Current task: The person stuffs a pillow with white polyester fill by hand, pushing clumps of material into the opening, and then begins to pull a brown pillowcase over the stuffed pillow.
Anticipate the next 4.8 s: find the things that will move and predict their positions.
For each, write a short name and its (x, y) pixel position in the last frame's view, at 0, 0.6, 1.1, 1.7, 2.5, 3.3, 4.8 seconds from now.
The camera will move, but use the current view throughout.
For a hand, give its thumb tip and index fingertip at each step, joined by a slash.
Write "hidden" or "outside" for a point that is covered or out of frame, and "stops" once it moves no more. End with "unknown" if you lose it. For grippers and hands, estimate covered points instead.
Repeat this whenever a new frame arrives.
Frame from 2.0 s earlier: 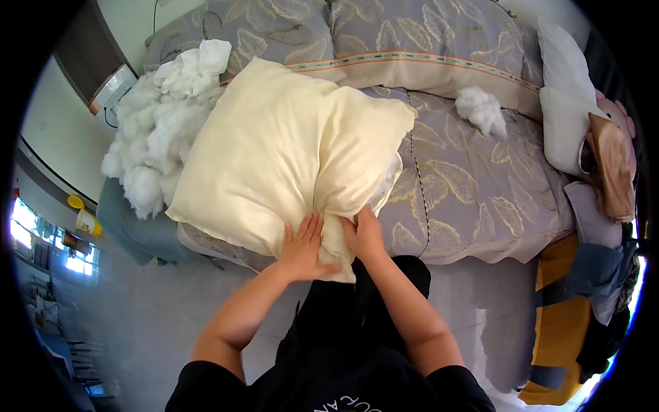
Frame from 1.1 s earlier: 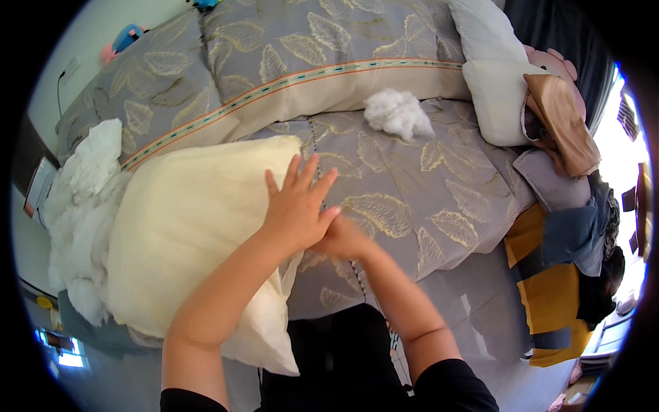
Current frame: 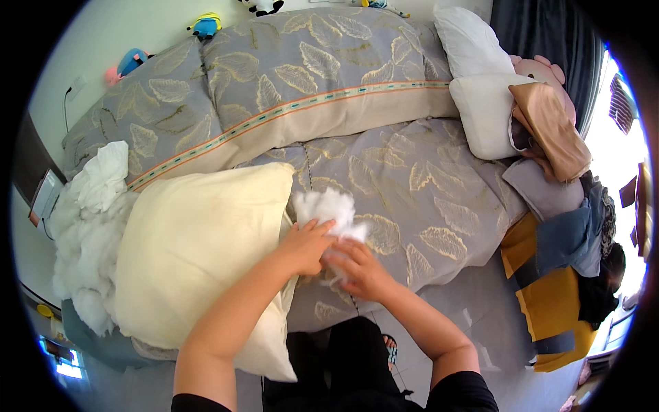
large white polyester fill clump: (328, 214) (333, 246) (304, 312) (305, 280) (295, 284) (314, 274) (293, 276)
left hand: (318, 261)/(338, 236) (323, 260)/(309, 225) (294, 274)/(302, 272) (295, 263)/(299, 255) (298, 277)/(293, 269) (263, 251)/(279, 252) (283, 264)/(282, 248)
right hand: (346, 281)/(328, 258) (342, 273)/(353, 246) (304, 290)/(308, 267) (316, 287)/(305, 281) (304, 285)/(305, 267) (329, 273)/(327, 256) (306, 294)/(322, 242)

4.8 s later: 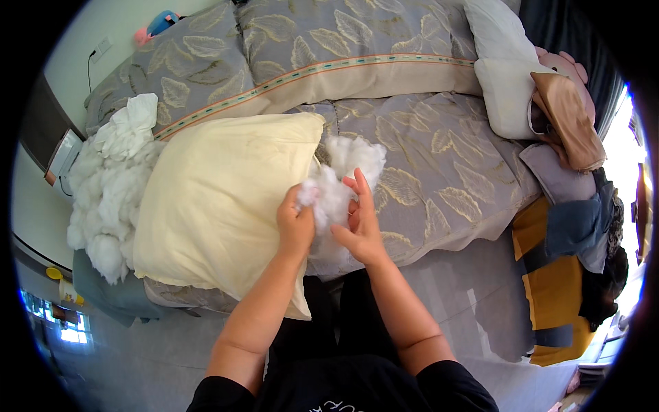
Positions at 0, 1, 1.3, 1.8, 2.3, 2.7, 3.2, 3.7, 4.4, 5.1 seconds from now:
large white polyester fill clump: (327, 200) (343, 213) (342, 208) (339, 213) (322, 216) (336, 220) (330, 214) (331, 206) (318, 207) (304, 204)
left hand: (313, 198)/(314, 184) (335, 219)/(326, 210) (356, 220)/(348, 203) (328, 209)/(326, 203) (320, 211)/(315, 197) (334, 219)/(331, 203) (325, 209)/(328, 200) (339, 216)/(335, 197) (318, 212)/(317, 201) (307, 212)/(305, 203)
right hand: (334, 224)/(354, 176) (402, 183)/(408, 173) (358, 199)/(360, 186) (378, 200)/(377, 189) (352, 211)/(353, 200) (354, 217)/(355, 202) (340, 227)/(345, 209) (357, 230)/(350, 217) (362, 225)/(365, 212) (380, 215)/(385, 204)

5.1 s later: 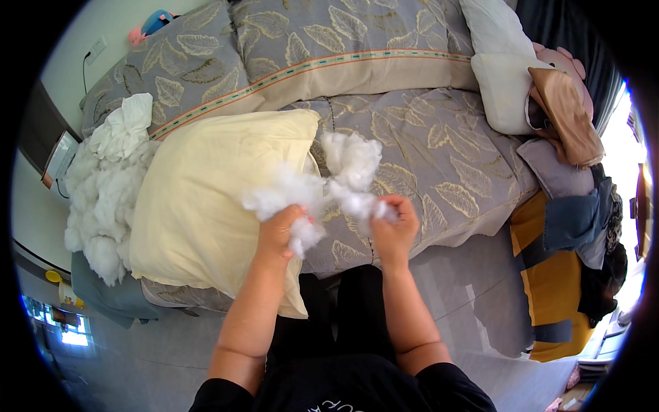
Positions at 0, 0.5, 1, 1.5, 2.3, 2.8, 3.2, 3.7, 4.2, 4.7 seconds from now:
large white polyester fill clump: (299, 201) (303, 202) (323, 211) (338, 215) (330, 206) (325, 194) hidden hidden hidden hidden
white polyester fill clump: (352, 159) (352, 159) (352, 159) (352, 159) (352, 159) (352, 159) (352, 159) (352, 159) (344, 151) (341, 181)
left hand: (301, 209)/(299, 200) (309, 204)/(308, 198) (326, 220)/(320, 204) (327, 229)/(328, 214) (332, 225)/(334, 199) (294, 211)/(283, 197) (289, 211)/(285, 211) (296, 218)/(288, 220) (276, 204)/(274, 188) (344, 206)/(329, 165)
right hand: (375, 211)/(380, 200) (364, 219)/(364, 203) (367, 209)/(372, 198) (366, 214)/(368, 202) (326, 237)/(338, 198) (328, 207)/(332, 191) (266, 225)/(261, 216) (291, 229)/(290, 214) (343, 169)/(345, 150) (342, 212)/(343, 198)

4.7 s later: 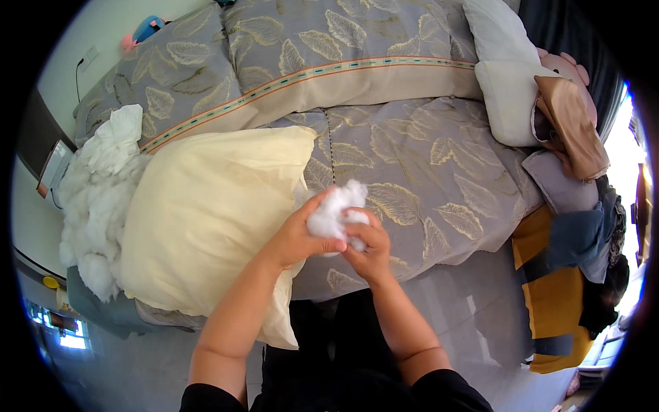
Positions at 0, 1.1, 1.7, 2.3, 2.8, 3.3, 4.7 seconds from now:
white polyester fill clump: (339, 214) (345, 208) (343, 215) (325, 223) (323, 228) (333, 238) (344, 234)
left hand: (342, 240)/(326, 190) (309, 217)/(306, 203) (293, 214)/(294, 196) (325, 230)/(321, 214) (326, 232)/(321, 218) (323, 247)/(314, 225) (332, 256)/(321, 225)
right hand: (340, 243)/(341, 230) (367, 217)/(367, 194) (383, 212)/(385, 200) (342, 238)/(339, 225) (326, 242)/(328, 219) (330, 252)/(327, 234) (351, 243)/(356, 220)

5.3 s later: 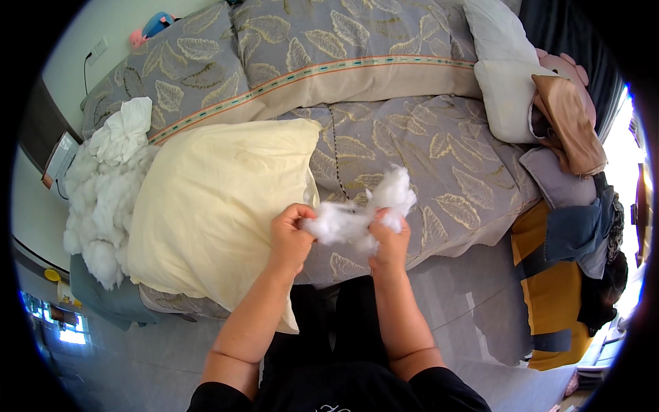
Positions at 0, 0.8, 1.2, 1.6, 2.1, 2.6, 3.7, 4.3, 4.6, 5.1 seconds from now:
white polyester fill clump: (344, 224) (347, 217) (350, 208) (341, 216) (344, 213) (355, 206) hidden hidden hidden hidden
small white polyester fill clump: (393, 193) (393, 193) (393, 193) (393, 193) (393, 193) (393, 193) (383, 185) (353, 209) (346, 207) (321, 205)
left hand: (320, 225)/(317, 217) (322, 234)/(332, 226) (329, 229)/(325, 200) (334, 230)/(335, 210) (317, 222)/(314, 209) (303, 216)/(299, 195) (300, 209)/(293, 199) (319, 206)/(315, 194) (325, 235)/(325, 225) (325, 213)/(324, 200)
right hand: (371, 223)/(378, 213) (335, 235)/(335, 215) (361, 216)/(364, 200) (344, 233)/(346, 190) (369, 218)/(375, 205) (356, 210)/(363, 195) (381, 203)/(385, 186) (374, 205)/(378, 194) (336, 219)/(339, 201) (326, 231)/(334, 200)

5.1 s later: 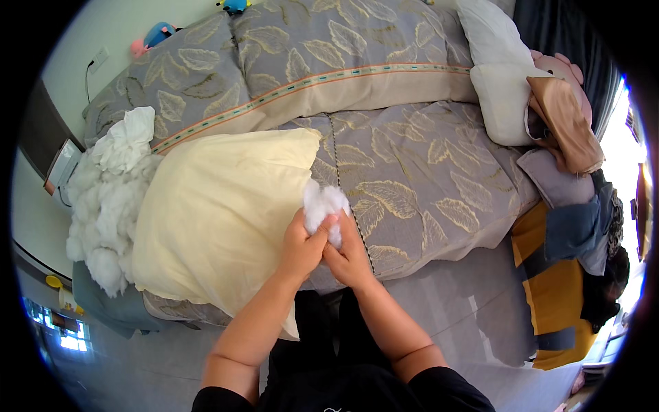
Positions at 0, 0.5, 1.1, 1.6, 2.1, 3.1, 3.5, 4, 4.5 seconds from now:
small white polyester fill clump: (325, 209) (333, 223) (338, 225) (333, 229) (336, 223) (329, 227) (334, 213) stops
left hand: (327, 220)/(326, 207) (323, 234)/(313, 212) (318, 239)/(316, 229) (328, 239)/(333, 224) (320, 222)/(316, 213) (325, 230)/(328, 216) (310, 213)/(308, 199) (303, 223)/(299, 205) (309, 223)/(305, 205)
right hand: (329, 237)/(335, 207) (337, 231)/(340, 216) (345, 231)/(349, 213) (335, 238)/(335, 223) (345, 227)/(350, 210) (331, 247)/(337, 206) (367, 217)/(367, 206) (363, 217)/(370, 203) (369, 224)/(373, 202)

